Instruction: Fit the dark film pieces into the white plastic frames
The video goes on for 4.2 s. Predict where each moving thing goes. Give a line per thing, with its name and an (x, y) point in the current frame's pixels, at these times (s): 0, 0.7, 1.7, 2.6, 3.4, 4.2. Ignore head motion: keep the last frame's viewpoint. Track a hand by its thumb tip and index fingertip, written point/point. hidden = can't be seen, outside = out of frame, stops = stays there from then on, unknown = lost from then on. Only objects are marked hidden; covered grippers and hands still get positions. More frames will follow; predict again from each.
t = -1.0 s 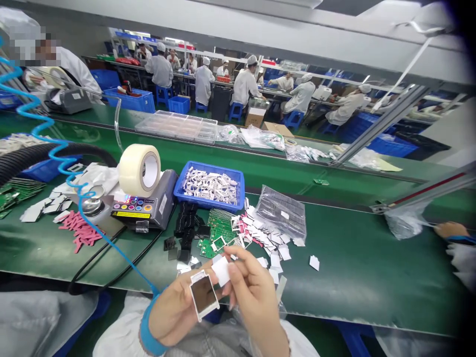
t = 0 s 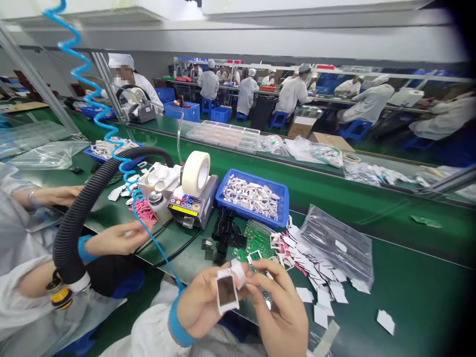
white plastic frame with dark film: (227, 291) (105, 313) (245, 297) (241, 277) (231, 276) (244, 287)
white backing plate: (238, 273) (119, 302) (269, 289) (246, 272) (231, 274) (245, 286)
left hand: (215, 281)/(235, 279) (102, 309)/(111, 287) (242, 284)/(259, 287) (241, 269)/(254, 270) (224, 267)/(236, 263) (241, 276)/(254, 277)
right hand: (255, 279)/(247, 281) (242, 294)/(237, 282) (282, 299)/(262, 276) (258, 276)/(252, 266) (307, 266)/(304, 270) (285, 290)/(271, 299)

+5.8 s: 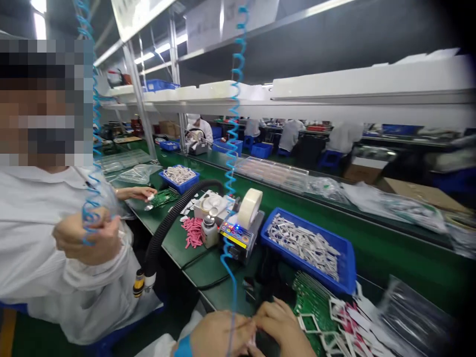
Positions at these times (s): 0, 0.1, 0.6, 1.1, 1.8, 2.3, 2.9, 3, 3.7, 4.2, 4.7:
white plastic frame with dark film: hidden (238, 328) (155, 307) (201, 308) (267, 303) (270, 304) (267, 300) (264, 294) (264, 347) (260, 326) (296, 334)
pink rubber strip: hidden hidden hidden hidden hidden hidden hidden hidden hidden (262, 340) (302, 351)
left hand: (251, 342)/(259, 329) (233, 338)/(241, 324) (150, 302)/(151, 291) (200, 309)/(202, 296) (262, 302)/(269, 287) (263, 301)/(266, 286) (262, 298)/(264, 282) (261, 296)/(263, 281) (259, 345)/(266, 330) (261, 314)/(266, 304) (294, 323)/(299, 322)

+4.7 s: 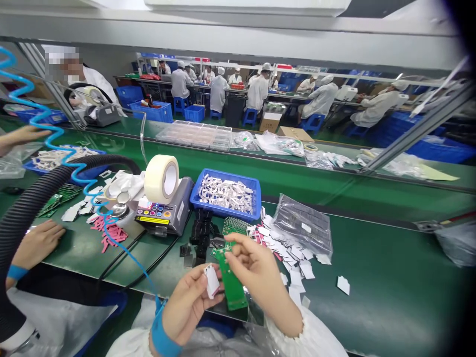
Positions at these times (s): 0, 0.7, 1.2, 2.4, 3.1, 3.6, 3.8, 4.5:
green circuit board: (231, 281) (201, 274) (203, 280) (186, 279) (276, 183) (273, 185) (272, 186) hidden
left hand: (208, 273)/(216, 267) (198, 273)/(207, 269) (199, 295)/(211, 280) (189, 295)/(192, 267) (195, 248)/(203, 242) (167, 262)/(173, 260) (174, 261)/(179, 259) (215, 271)/(218, 262)
right hand: (228, 250)/(224, 241) (196, 287)/(193, 261) (197, 318)/(202, 292) (208, 309)/(181, 292) (274, 194)/(274, 192) (264, 181)/(265, 178) (268, 187)/(267, 183) (236, 260)/(233, 259)

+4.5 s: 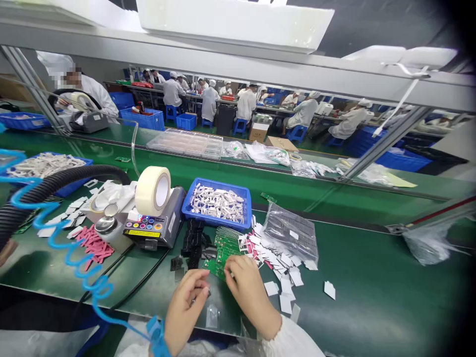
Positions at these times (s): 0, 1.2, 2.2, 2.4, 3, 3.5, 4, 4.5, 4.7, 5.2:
white plastic frame: hidden (169, 332) outside outside outside outside outside outside outside (179, 313)
dark film piece: hidden (203, 294) hidden hidden outside (210, 351) (215, 329) (219, 329) (215, 329) (190, 289)
left hand: (208, 285)/(210, 275) (166, 319)/(174, 322) outside outside outside outside outside outside outside (178, 297)/(196, 296)
right hand: (228, 271)/(225, 271) (203, 307)/(200, 292) outside outside outside (208, 341)/(203, 351) (227, 318)/(224, 327) (228, 309)/(229, 323) (223, 308)/(224, 323) (218, 304)/(216, 317)

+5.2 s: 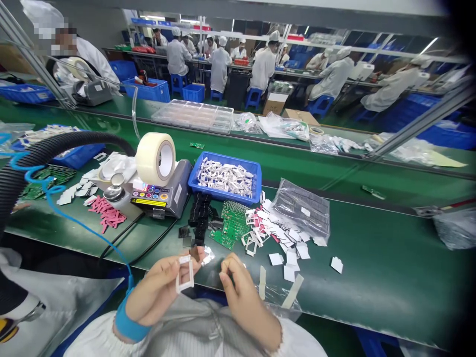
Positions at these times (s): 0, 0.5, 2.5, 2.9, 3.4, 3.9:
white plastic frame: (184, 274) (197, 301) (162, 283) (173, 294) (175, 310) (181, 298)
dark film piece: (195, 254) hidden (176, 260) (196, 278) (209, 285) (215, 276)
left hand: (182, 260)/(202, 261) (191, 286)/(210, 293) (155, 270)/(182, 273) (167, 267)/(193, 284) (171, 274)/(195, 302) (176, 270)/(203, 288)
right hand: (223, 269)/(221, 279) (204, 281)/(201, 267) unknown

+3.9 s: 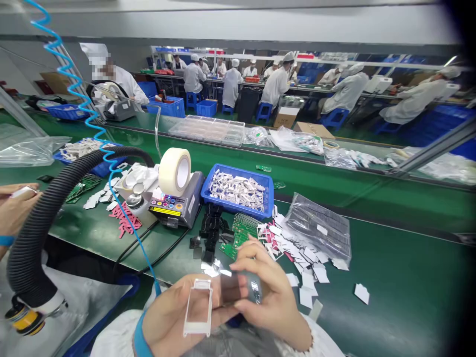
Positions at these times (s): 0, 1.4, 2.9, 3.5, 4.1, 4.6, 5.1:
white plastic frame: (199, 307) (216, 298) (218, 305) (184, 279) (209, 292) (213, 273) (214, 273)
dark film piece: (231, 290) (216, 298) (218, 305) (184, 280) (208, 292) hidden hidden
white backing plate: hidden (313, 257) (232, 286) (202, 262) (224, 267) (214, 270) (214, 271)
left hand: (194, 279)/(219, 300) (213, 278)/(225, 286) (210, 285)/(227, 293) (172, 264)/(194, 267) (197, 278)/(221, 283) (205, 274)/(214, 256) (207, 264)/(218, 260)
right hand: (238, 301)/(232, 270) (309, 256)/(300, 248) (237, 276)/(224, 270) (228, 289)/(227, 294) (233, 262)/(225, 264) (223, 285)/(213, 274) (268, 265)/(266, 263)

